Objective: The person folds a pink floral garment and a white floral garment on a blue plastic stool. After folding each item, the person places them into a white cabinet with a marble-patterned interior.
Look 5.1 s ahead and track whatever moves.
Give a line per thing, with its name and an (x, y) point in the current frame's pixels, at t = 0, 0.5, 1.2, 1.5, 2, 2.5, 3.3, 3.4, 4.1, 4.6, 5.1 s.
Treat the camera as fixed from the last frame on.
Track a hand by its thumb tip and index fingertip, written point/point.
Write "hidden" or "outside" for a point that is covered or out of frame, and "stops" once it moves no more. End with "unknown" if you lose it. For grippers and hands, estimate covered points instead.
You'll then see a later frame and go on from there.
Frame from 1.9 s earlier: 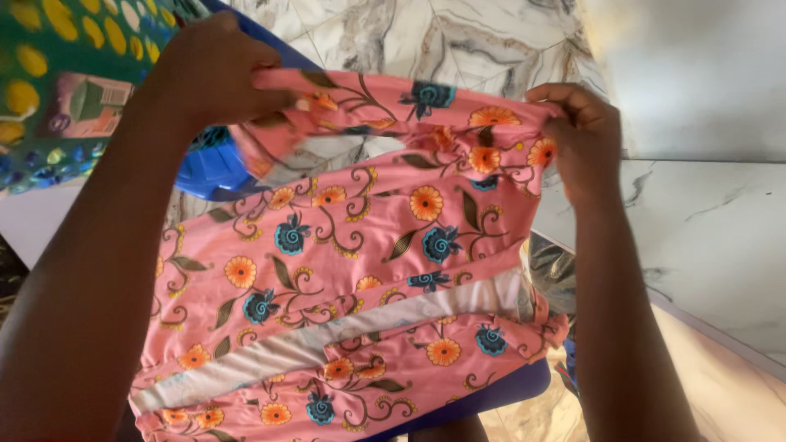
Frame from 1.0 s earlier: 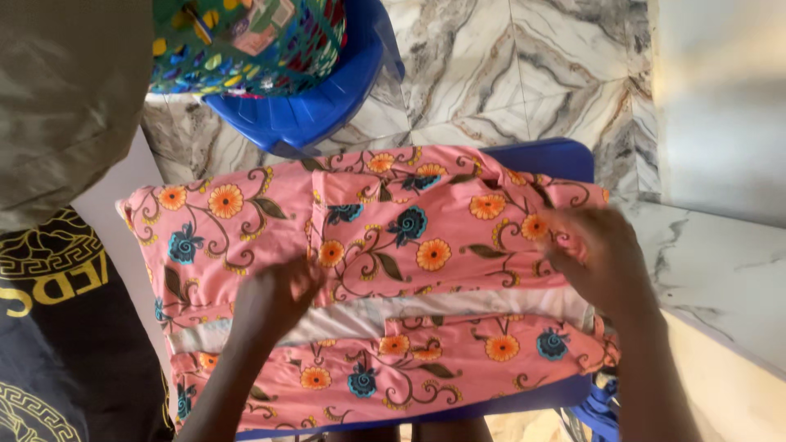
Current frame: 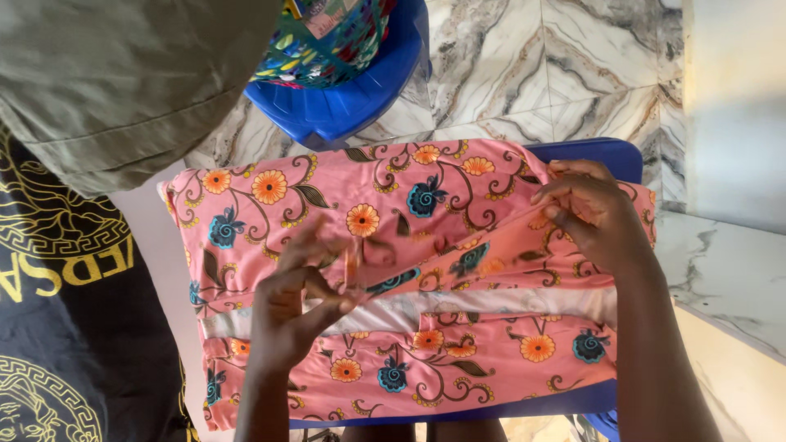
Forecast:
pink floral garment: (411, 282) (414, 278) (407, 281) (407, 281) (398, 316) (399, 322) (412, 320) (411, 320) (407, 324) (410, 315) (414, 317)
left hand: (354, 293)/(337, 295) (364, 196)/(328, 178) (277, 185)/(266, 154) (262, 182)/(252, 162) (193, 272)/(190, 270) (166, 284)/(165, 263) (188, 300)/(197, 310) (176, 305)/(184, 305) (264, 255)/(248, 221) (294, 388)/(281, 353) (242, 425)/(258, 399)
right hand: (548, 211)/(548, 198) (510, 172)/(540, 141) (519, 176)/(534, 140) (540, 171)/(549, 152) (565, 280)/(552, 270) (597, 286)/(575, 265) (441, 292)/(459, 255) (442, 292)/(460, 255) (467, 240)/(507, 199) (491, 345)/(506, 306) (558, 387)/(543, 358)

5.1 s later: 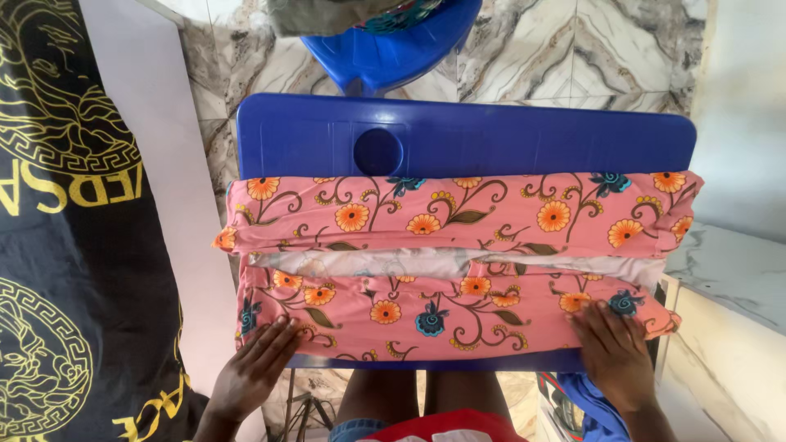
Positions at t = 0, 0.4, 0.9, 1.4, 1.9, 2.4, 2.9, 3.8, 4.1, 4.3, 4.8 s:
pink floral garment: (454, 268) (457, 251) (457, 241) (456, 242) (460, 242) (464, 247) (439, 250) (518, 241) (535, 247) (537, 245) (555, 249)
left hand: (276, 356)/(296, 332) (253, 321)/(256, 310) (232, 289)/(237, 280) (224, 278)/(233, 266) (228, 271)/(232, 287) (233, 268)/(248, 284) (224, 272)/(229, 274) (358, 225)/(334, 205) (424, 230)/(427, 181) (437, 224)/(444, 203) (433, 234)/(460, 204)
right hand: (586, 341)/(576, 314) (639, 327)/(623, 304) (670, 291)/(686, 269) (702, 292)/(694, 283) (630, 275)/(663, 247) (344, 315)/(367, 262) (232, 338)/(241, 268) (432, 310)/(455, 271) (431, 302)/(468, 270) (435, 296)/(470, 255) (374, 312)/(425, 286)

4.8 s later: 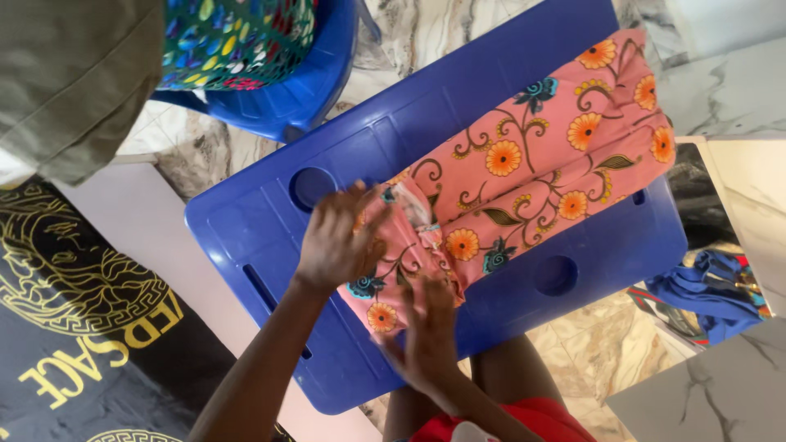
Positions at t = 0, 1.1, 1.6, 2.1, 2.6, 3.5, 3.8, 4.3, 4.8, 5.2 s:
pink floral garment: (516, 187) (544, 182) (545, 192) (551, 182) (537, 190) (534, 200) (534, 207) (506, 235) (519, 238) (520, 245)
left hand: (388, 236)/(393, 198) (417, 218)/(427, 196) (441, 194)/(425, 196) (468, 242)/(496, 203) (383, 221)/(431, 209) (444, 207)/(441, 205) (457, 201)/(442, 192) (392, 270)/(418, 261) (563, 148)/(542, 115) (573, 170)/(560, 158)
right hand: (376, 332)/(405, 288) (493, 303)/(518, 285) (484, 305)/(506, 280) (443, 307)/(488, 253) (479, 316)/(482, 280) (518, 291)/(544, 257) (518, 290)/(546, 258) (517, 362)/(508, 343) (601, 179)/(642, 167) (607, 204)/(610, 179)

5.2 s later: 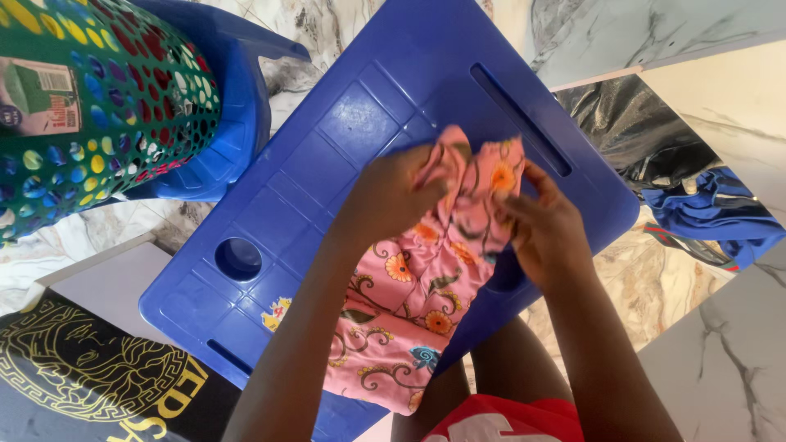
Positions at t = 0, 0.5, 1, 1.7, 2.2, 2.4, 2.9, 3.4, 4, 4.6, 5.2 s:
pink floral garment: (424, 270) (395, 315) (384, 316) (395, 308) (389, 321) (391, 324) (410, 288) (399, 300) (393, 302) (399, 305) outside
left hand: (445, 184)/(432, 173) (383, 296)/(376, 262) (404, 267)/(407, 225) (301, 382)/(339, 355) (316, 398)/(337, 369) (324, 378)/(340, 354) (347, 268)/(351, 259) (317, 315)/(325, 310) (381, 305)/(358, 272) (347, 282)/(321, 275) outside
right hand: (506, 199)/(515, 164) (441, 307)/(461, 263) (413, 299)/(413, 258) (435, 381)/(406, 364) (431, 420)/(412, 397) (423, 406)/(413, 369) (445, 325)/(451, 298) (463, 307)/(472, 291) (401, 327)/(421, 288) (436, 298)/(468, 271) outside

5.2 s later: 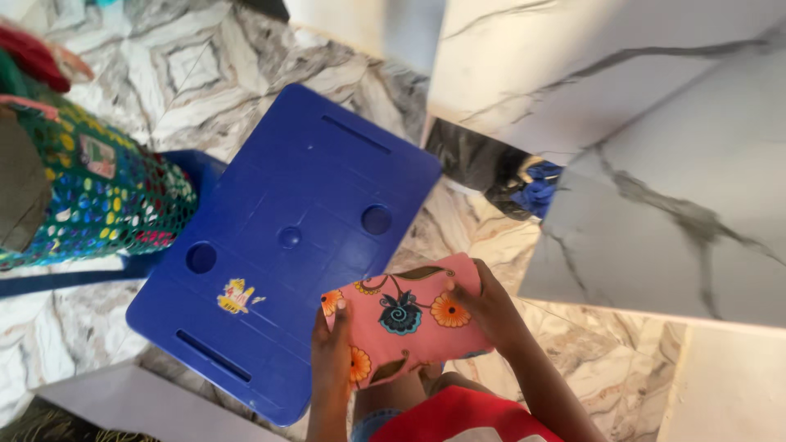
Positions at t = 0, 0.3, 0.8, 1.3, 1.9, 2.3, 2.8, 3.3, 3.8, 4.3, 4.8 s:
pink floral garment: (405, 319) (503, 391) outside outside outside outside outside outside outside outside outside
left hand: (345, 302)/(342, 293) (444, 373)/(433, 335) outside/(667, 419) outside outside outside outside outside outside outside outside
right hand: (449, 285)/(452, 266) (591, 364)/(593, 321) outside outside outside outside outside outside outside outside outside

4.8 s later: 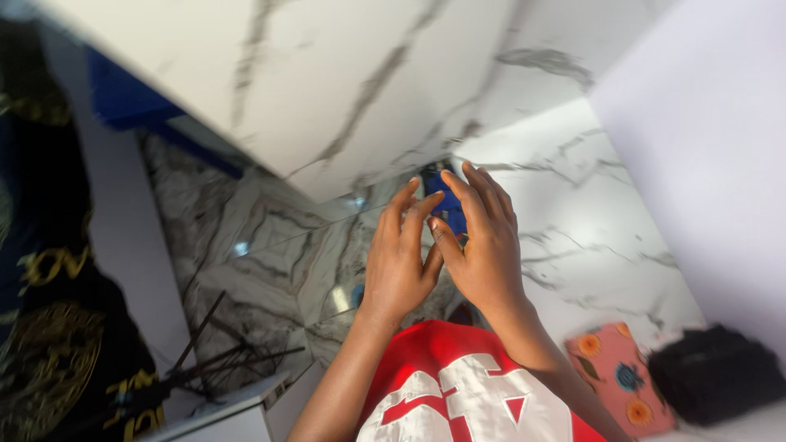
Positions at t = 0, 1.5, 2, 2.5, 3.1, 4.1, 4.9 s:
left hand: (444, 236)/(434, 194) (8, 103)/outside outside outside outside outside outside
right hand: (434, 222)/(448, 175) (12, 97)/outside outside outside outside outside outside

